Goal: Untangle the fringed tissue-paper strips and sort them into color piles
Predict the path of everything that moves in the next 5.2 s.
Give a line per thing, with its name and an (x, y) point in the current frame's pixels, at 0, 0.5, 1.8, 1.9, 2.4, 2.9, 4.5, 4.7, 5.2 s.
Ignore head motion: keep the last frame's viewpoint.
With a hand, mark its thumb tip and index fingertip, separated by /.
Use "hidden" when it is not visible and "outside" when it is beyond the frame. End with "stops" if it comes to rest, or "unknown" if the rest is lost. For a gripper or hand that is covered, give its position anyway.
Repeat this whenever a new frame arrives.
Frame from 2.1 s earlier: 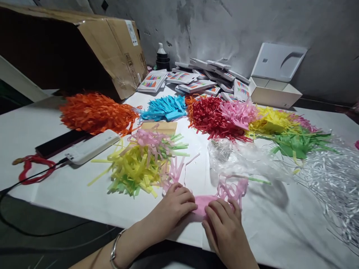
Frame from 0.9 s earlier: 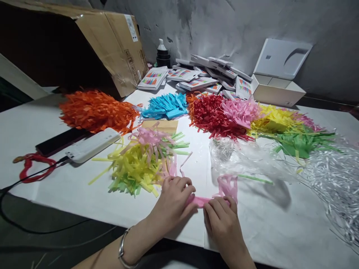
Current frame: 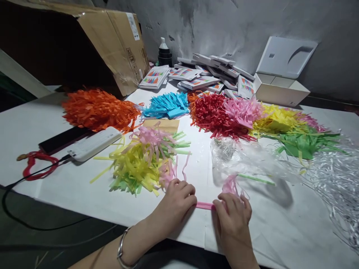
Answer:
pink fringed tissue strip: (204, 205) (199, 207) (208, 223) (207, 227) (219, 233) (229, 224) (256, 205) (252, 213) (252, 212)
left hand: (193, 199)/(195, 204) (197, 203)/(196, 208) (214, 228)/(210, 233) (219, 233)/(212, 233) (240, 222)/(234, 223) (242, 213)/(242, 221) unknown
right hand: (218, 207)/(211, 206) (204, 206)/(200, 212) (224, 226)/(212, 220) (226, 227)/(215, 224) (235, 225)/(232, 209) (246, 220)/(254, 205) (263, 169)/(262, 179) (254, 178)/(260, 190) (254, 181)/(256, 190)

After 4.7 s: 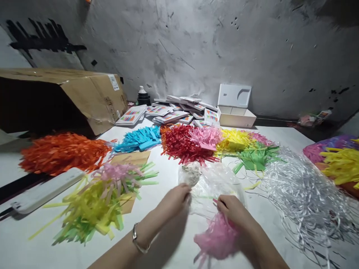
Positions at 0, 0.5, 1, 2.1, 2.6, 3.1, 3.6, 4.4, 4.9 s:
pink fringed tissue strip: (217, 238) (219, 233) (220, 234) (164, 267) (153, 248) (136, 229) (109, 155) stops
bundle of red fringed tissue: (180, 142) (180, 142) (180, 142) (180, 142) (180, 142) (180, 142) (180, 142) (182, 143) (165, 156)
left hand: (188, 197)/(193, 201) (205, 188)/(202, 188) (206, 189)/(206, 188) (179, 228)/(179, 223) (163, 235)/(166, 227) (123, 221)/(126, 224) (172, 151)/(173, 153) (181, 136)/(181, 133) (179, 132)/(178, 137)
right hand: (217, 198)/(221, 210) (218, 201)/(220, 212) (219, 200)/(220, 210) (184, 234)/(180, 239) unknown

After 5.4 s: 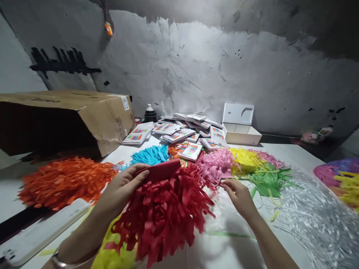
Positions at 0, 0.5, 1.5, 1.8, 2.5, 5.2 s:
bundle of red fringed tissue: (164, 205) (172, 232) (175, 242) (178, 244) (178, 243) (192, 166)
clear plastic bag of ties: (227, 228) (226, 216) (232, 227) stops
left hand: (154, 173)/(153, 171) (170, 209)/(173, 200) (172, 228)/(180, 214) (180, 232)/(186, 215) (178, 224)/(187, 217) (189, 158)/(189, 156)
right hand: (223, 184)/(219, 187) (203, 204)/(205, 198) (183, 235)/(176, 227) (186, 231)/(181, 234) (190, 229)/(182, 231) (270, 208)/(266, 201)

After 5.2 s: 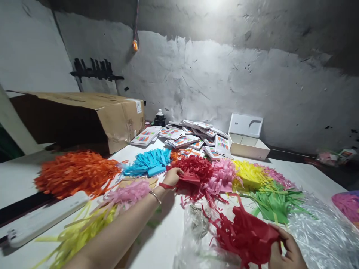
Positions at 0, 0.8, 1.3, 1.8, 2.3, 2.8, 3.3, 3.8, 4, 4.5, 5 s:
red fringed tissue sheet: (248, 235) outside outside outside outside outside outside outside outside outside outside
left hand: (189, 165)/(189, 163) outside outside outside outside unknown
right hand: (272, 236)/(268, 226) outside outside outside outside outside outside outside outside outside outside

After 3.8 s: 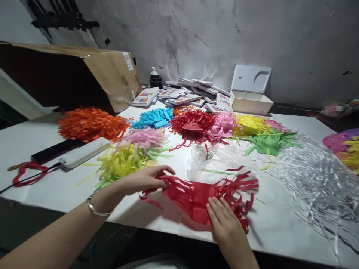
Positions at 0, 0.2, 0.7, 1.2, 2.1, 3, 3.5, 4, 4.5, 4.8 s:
red fringed tissue sheet: (199, 200) (190, 198) (193, 200) (192, 200) (193, 200) (191, 198) (192, 198) (194, 196) (189, 200) (191, 203)
left hand: (170, 183)/(174, 175) (161, 181)/(168, 171) (182, 214)/(188, 211) (181, 216)/(186, 216) (186, 220)/(187, 218) (186, 214)/(187, 218) (184, 211)/(187, 214) (182, 189)/(181, 195) (179, 185)/(178, 190) (188, 195)/(190, 193)
right hand: (222, 218)/(209, 205) (205, 214)/(197, 203) (207, 224)/(202, 218) (204, 220)/(199, 218) (200, 219)/(197, 219) (196, 211)/(193, 201) (205, 213)/(200, 200) (205, 190)/(203, 197) (200, 200)/(193, 197) (197, 198)/(192, 197)

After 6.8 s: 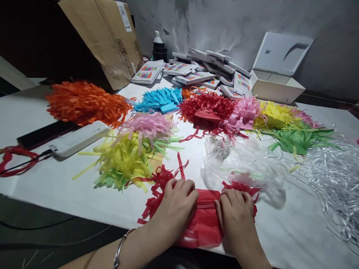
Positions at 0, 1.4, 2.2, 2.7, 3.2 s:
red fringed tissue sheet: (205, 217) (206, 214) (202, 196) (224, 192) (212, 191)
left hand: (194, 200)/(195, 203) (197, 201)/(198, 205) (213, 219)/(217, 216) (215, 207)/(210, 204) (197, 207)/(194, 199)
right hand: (221, 199)/(218, 205) (222, 206)/(215, 208) (221, 199)/(212, 200) (250, 193)/(244, 188) outside

